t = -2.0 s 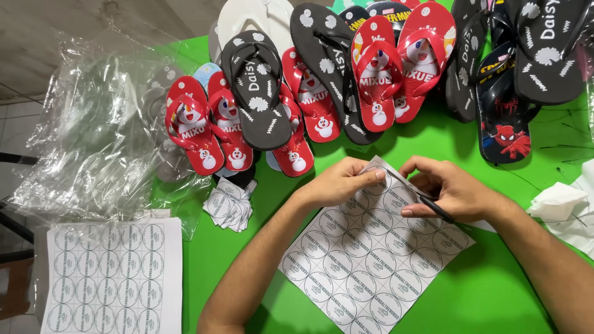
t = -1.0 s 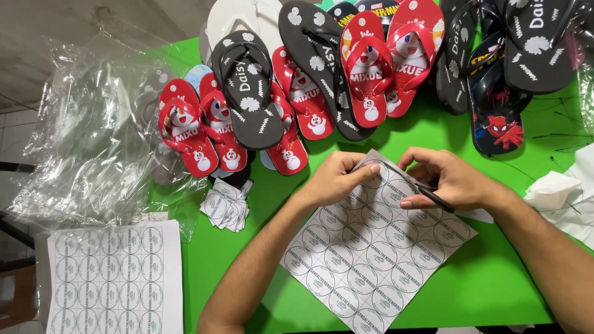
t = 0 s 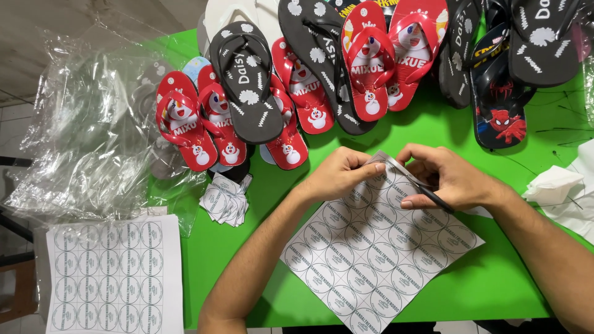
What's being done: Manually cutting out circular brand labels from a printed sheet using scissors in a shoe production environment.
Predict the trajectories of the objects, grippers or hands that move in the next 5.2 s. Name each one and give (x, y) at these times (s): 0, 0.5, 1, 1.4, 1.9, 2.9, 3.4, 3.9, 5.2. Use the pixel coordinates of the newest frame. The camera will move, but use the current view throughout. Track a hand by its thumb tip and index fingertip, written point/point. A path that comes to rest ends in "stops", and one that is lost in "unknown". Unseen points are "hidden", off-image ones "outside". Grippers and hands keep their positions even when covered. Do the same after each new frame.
left hand: (384, 168)/(362, 183) (384, 167)/(371, 186) (383, 167)/(376, 186) (382, 164)/(369, 183) (382, 166)/(376, 186) (383, 168)/(360, 182) (381, 165)/(370, 185) (380, 165)/(374, 185) (383, 169)/(357, 183)

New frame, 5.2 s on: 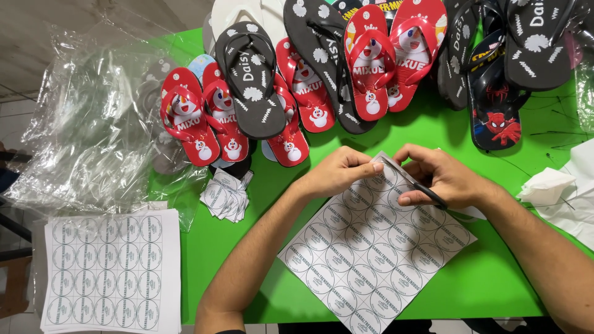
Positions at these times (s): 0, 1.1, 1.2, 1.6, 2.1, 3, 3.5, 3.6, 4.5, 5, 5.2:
black-handled scissors: (412, 182) (413, 182) (412, 182) (412, 182) (411, 182) (411, 182) (410, 183) (411, 183) (411, 183) (415, 173) (420, 169)
left hand: (382, 165)/(357, 179) (383, 169)/(362, 186) (384, 169)/(362, 185) (382, 169)/(362, 186) (384, 168)/(363, 184) (383, 165)/(369, 183) (382, 169)/(363, 184) (383, 170)/(363, 185) (384, 168)/(362, 183) (382, 172)/(363, 188) (380, 172)/(366, 189)
right hand: (400, 203)/(394, 174) (398, 205)/(391, 174) (398, 205)/(391, 174) (395, 207)/(389, 175) (396, 205)/(389, 175) (398, 204)/(392, 175) (396, 206)/(389, 176) (395, 206)/(390, 176) (394, 207)/(391, 177) (397, 202)/(397, 162) (402, 201)/(402, 151)

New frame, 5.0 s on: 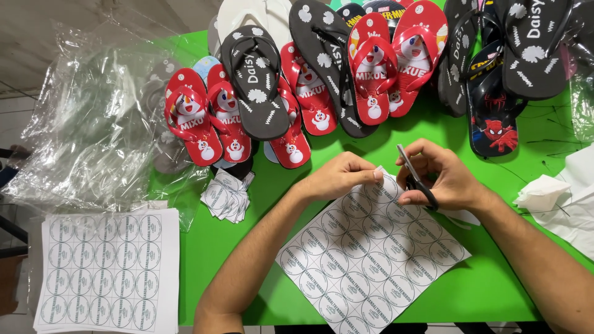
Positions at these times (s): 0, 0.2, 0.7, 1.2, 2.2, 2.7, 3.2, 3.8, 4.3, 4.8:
printed sheet of circular labels: (372, 255) (373, 255) (373, 257) (374, 257) (370, 257) (391, 85) (345, 78) (343, 93) (318, 105) (294, 103)
black-handled scissors: (415, 177) (421, 173) (438, 169) (449, 155) (447, 180) (544, 112) (463, 148) (450, 154) (440, 160) (434, 161)
thin white paper strip: hidden (454, 220) (452, 209) (416, 145) (413, 147) (424, 148) stops
thin white paper strip: hidden hidden (416, 177) (418, 176) (378, 197) (357, 208) stops
left hand: (383, 175)/(365, 190) (381, 175)/(368, 192) (382, 176)/(372, 192) (383, 175)/(375, 194) (381, 177)/(376, 193) (359, 163)/(389, 178) (397, 179)/(396, 156) (383, 166)/(385, 173) (385, 161)/(391, 143) (363, 149)/(383, 166)
right hand: (398, 205)/(397, 166) (402, 204)/(403, 155) (422, 213)/(413, 121) (448, 176)/(418, 108) (451, 213)/(398, 198) (584, 119)/(501, 74) (459, 170)/(408, 128) (439, 177)/(399, 149) (430, 172)/(399, 155) (411, 175)/(400, 146)

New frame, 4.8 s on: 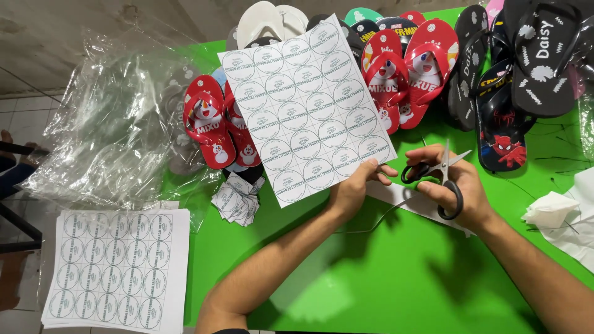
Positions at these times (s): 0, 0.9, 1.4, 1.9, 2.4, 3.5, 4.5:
black-handled scissors: (443, 173) (404, 193) (389, 185) (395, 192) stops
left hand: (373, 159)/(392, 176) (374, 164)/(380, 171) (379, 158)/(386, 175) (392, 169)/(388, 177) (392, 171)/(390, 182) (391, 170)/(389, 183) (395, 171)/(393, 185)
right hand: (420, 185)/(409, 157) (387, 208)/(384, 184) (373, 199)/(375, 177) (380, 202)/(386, 167) (381, 206)/(384, 161) stops

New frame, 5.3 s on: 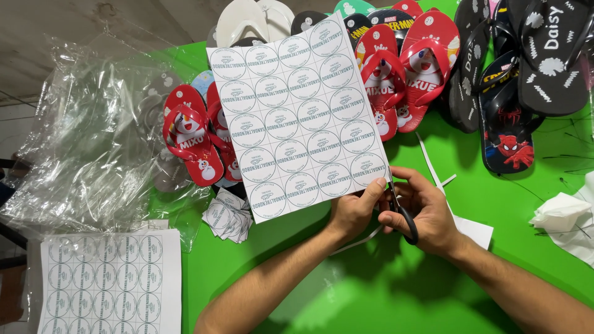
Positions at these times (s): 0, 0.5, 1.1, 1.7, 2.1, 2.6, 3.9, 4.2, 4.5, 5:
left hand: (392, 181)/(391, 198) (379, 170)/(380, 185) (387, 173)/(386, 182) (378, 162)/(378, 174) (380, 169)/(378, 176) (391, 178)/(383, 172) (394, 180)/(386, 174) (393, 180)/(385, 174) (391, 181)/(385, 175) (385, 176)/(382, 180)

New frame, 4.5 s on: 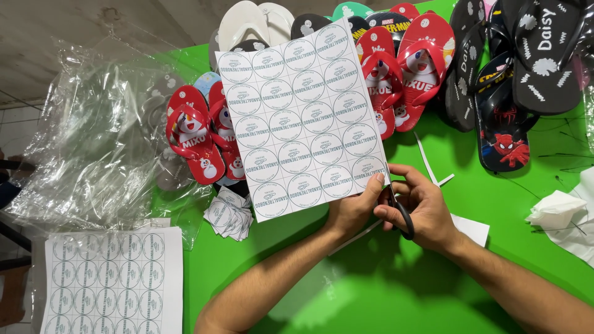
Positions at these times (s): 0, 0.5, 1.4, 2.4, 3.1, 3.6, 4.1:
left hand: (389, 179)/(383, 174) (383, 174)/(380, 179) (385, 177)/(383, 179) (390, 179)/(384, 178) (398, 183)/(393, 188) stops

